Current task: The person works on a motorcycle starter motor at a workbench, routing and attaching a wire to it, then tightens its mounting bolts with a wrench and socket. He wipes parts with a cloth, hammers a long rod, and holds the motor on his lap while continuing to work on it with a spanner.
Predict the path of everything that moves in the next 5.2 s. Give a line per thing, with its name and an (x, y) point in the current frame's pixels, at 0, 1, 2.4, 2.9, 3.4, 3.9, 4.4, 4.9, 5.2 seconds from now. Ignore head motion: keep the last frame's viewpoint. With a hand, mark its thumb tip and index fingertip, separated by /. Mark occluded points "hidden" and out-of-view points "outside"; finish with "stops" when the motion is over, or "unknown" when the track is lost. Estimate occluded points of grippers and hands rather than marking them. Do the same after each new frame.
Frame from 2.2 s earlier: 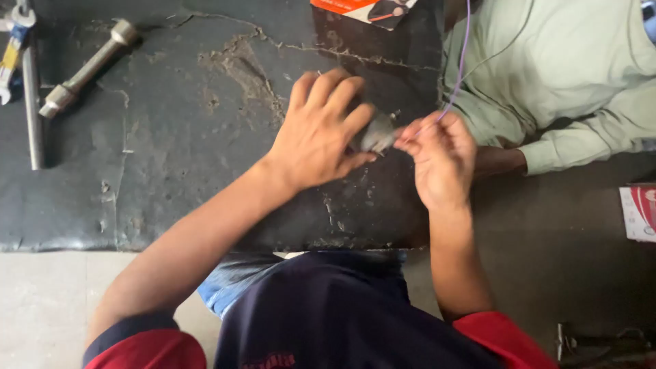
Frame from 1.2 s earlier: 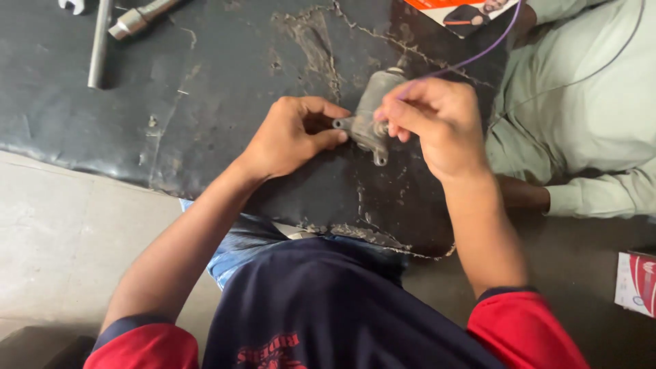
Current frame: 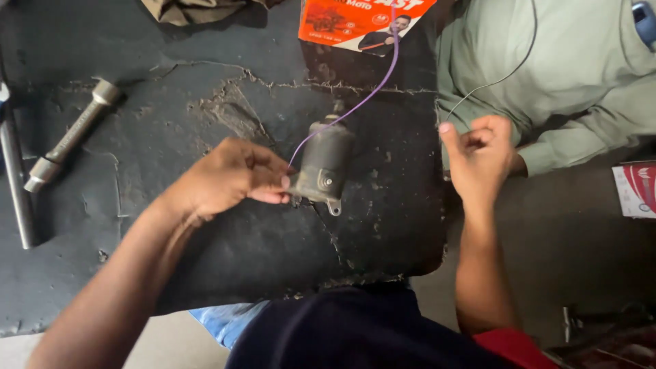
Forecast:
grey starter motor: (326, 164) (315, 154) (334, 145) (334, 136) (328, 138) (325, 134) (306, 142) (301, 143) (301, 146)
purple wire: (371, 95) (347, 95) (393, 96) (391, 90) (388, 88) (381, 82) (363, 88) (354, 86) (356, 86)
dark grey wire with metal clamp: (518, 67) hidden (514, 24) (492, 43) (477, 41) (471, 35) (446, 11) (429, 24) (423, 22)
left hand: (282, 181)/(289, 172) (281, 173)/(289, 172) (293, 155)/(299, 164) (294, 149)/(302, 151) (295, 157)/(299, 163) (295, 155)/(297, 161) (287, 176)/(292, 183) (291, 185)/(289, 193) (291, 187)/(291, 193)
right hand: (449, 120)/(464, 129) (617, 150)/(593, 142) (395, 141)/(394, 128) (357, 157)/(353, 148) (353, 152)/(343, 141) (358, 153)/(336, 144) (357, 155)/(330, 142) (359, 163)/(327, 154) (353, 162)/(325, 156)

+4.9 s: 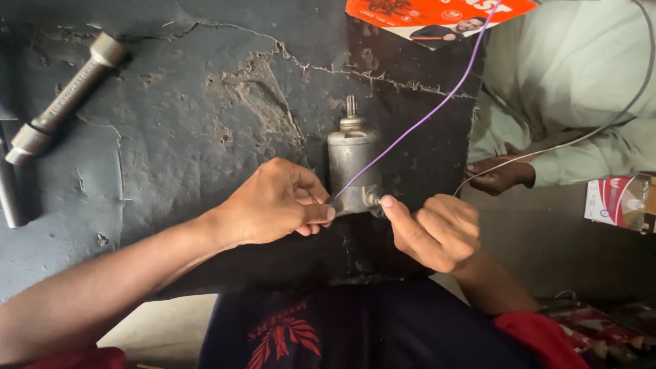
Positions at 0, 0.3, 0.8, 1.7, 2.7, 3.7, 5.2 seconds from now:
grey starter motor: (355, 166) (345, 164) (337, 160) (334, 161) (332, 157) (330, 185) (330, 185)
purple wire: (441, 106) (443, 106) (444, 102) (429, 110) (417, 101) (412, 111) (383, 83)
dark grey wire with metal clamp: (620, 115) (619, 114) (601, 118) (578, 129) (552, 90) (569, 90) (598, 116)
left hand: (331, 210)/(325, 214) (330, 212)/(326, 213) (330, 212)/(325, 214) (327, 209)/(322, 211) (336, 191)/(330, 197) (315, 210)/(309, 183) (325, 182)/(324, 176)
right hand: (415, 201)/(388, 198) (409, 200)/(385, 199) (400, 196)/(379, 195) (404, 196)/(381, 192) (382, 192)/(388, 189) (405, 181)/(411, 177) (389, 160)/(394, 157)

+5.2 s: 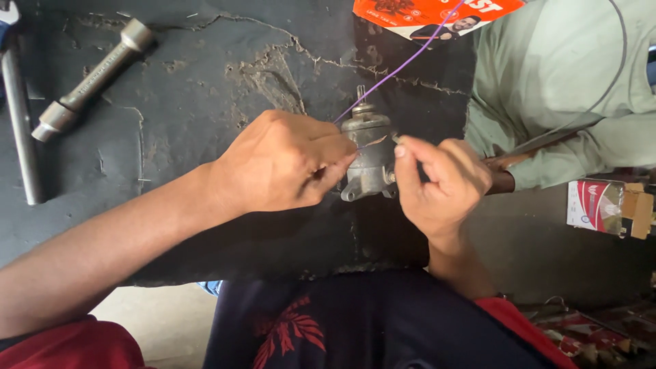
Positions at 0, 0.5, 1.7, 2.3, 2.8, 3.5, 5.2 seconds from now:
grey starter motor: (368, 154) (368, 154) (365, 132) (369, 132) (366, 133) (367, 134) (376, 144)
purple wire: (405, 64) (405, 67) (400, 80) (415, 87) (415, 87) (413, 85) outside
dark grey wire with metal clamp: (605, 94) (610, 107) (575, 98) (579, 109) (576, 107) (579, 114) outside
left hand: (345, 161)/(344, 156) (343, 159)/(339, 156) (322, 185)/(329, 176) (329, 194)/(342, 173) (332, 187)/(348, 168) (332, 187)/(346, 169) unknown
right hand: (403, 144)/(409, 140) (431, 136)/(440, 132) (422, 155)/(426, 149) (411, 160)/(410, 153) (418, 157)/(411, 148) (428, 161)/(403, 149) outside

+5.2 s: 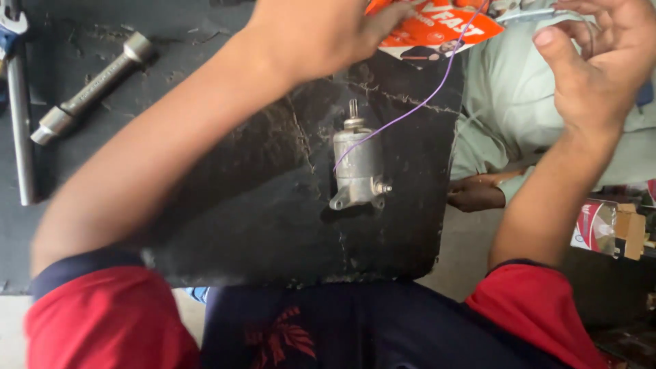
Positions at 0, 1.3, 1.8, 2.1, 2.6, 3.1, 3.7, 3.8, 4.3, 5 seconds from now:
grey starter motor: (358, 164) (358, 164) (358, 164) (358, 164) (331, 137) (342, 146) (354, 144) (344, 129) (319, 100) (319, 101)
dark grey wire with metal clamp: (533, 12) hidden outside stops
spanner with blue and yellow tape: (6, 36) (6, 36) (6, 36) (6, 36) (6, 36) (6, 36) (8, 40) outside (356, 124) (342, 98)

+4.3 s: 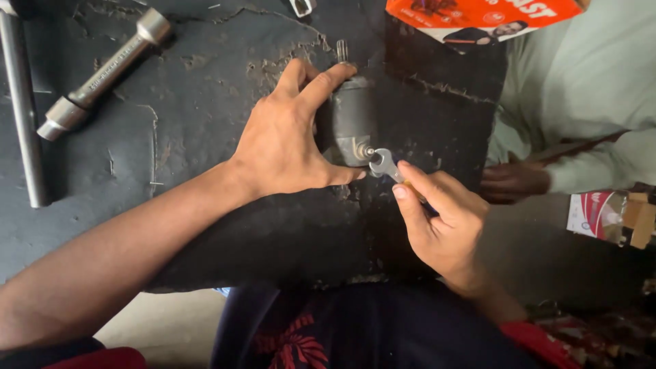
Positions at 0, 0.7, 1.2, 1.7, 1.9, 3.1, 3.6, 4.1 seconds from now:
spanner with blue and yellow tape: (405, 179) (394, 149) (441, 164) (411, 163) (407, 149) (385, 116) stops
right hand: (397, 185)/(402, 164) (391, 147)/(391, 126) (449, 163)/(445, 158) (424, 156)/(437, 149) (420, 137)/(435, 121) (360, 153)/(368, 144) (360, 160)/(354, 149) (353, 167)/(346, 145)

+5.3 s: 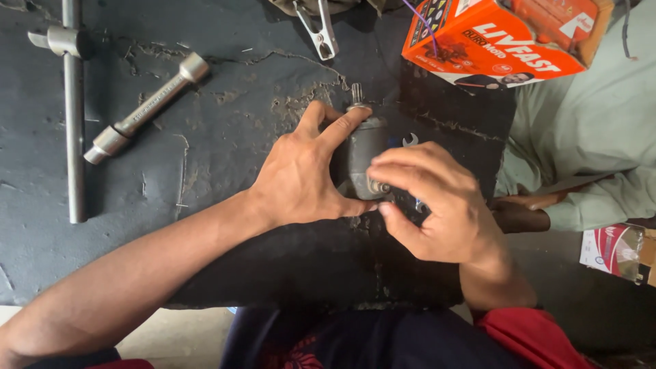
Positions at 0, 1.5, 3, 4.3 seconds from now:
grey starter motor: (367, 152) (364, 148) (343, 164) (327, 187)
steel socket with extension bar: (147, 109) (147, 109) (147, 109) (320, 149)
left hand: (366, 207)/(365, 107) (368, 204)/(364, 104) (356, 200)/(318, 82) (334, 163)/(325, 134)
right hand: (377, 200)/(379, 175) (382, 192)/(374, 178) (423, 123)/(426, 105) (401, 198)/(405, 168)

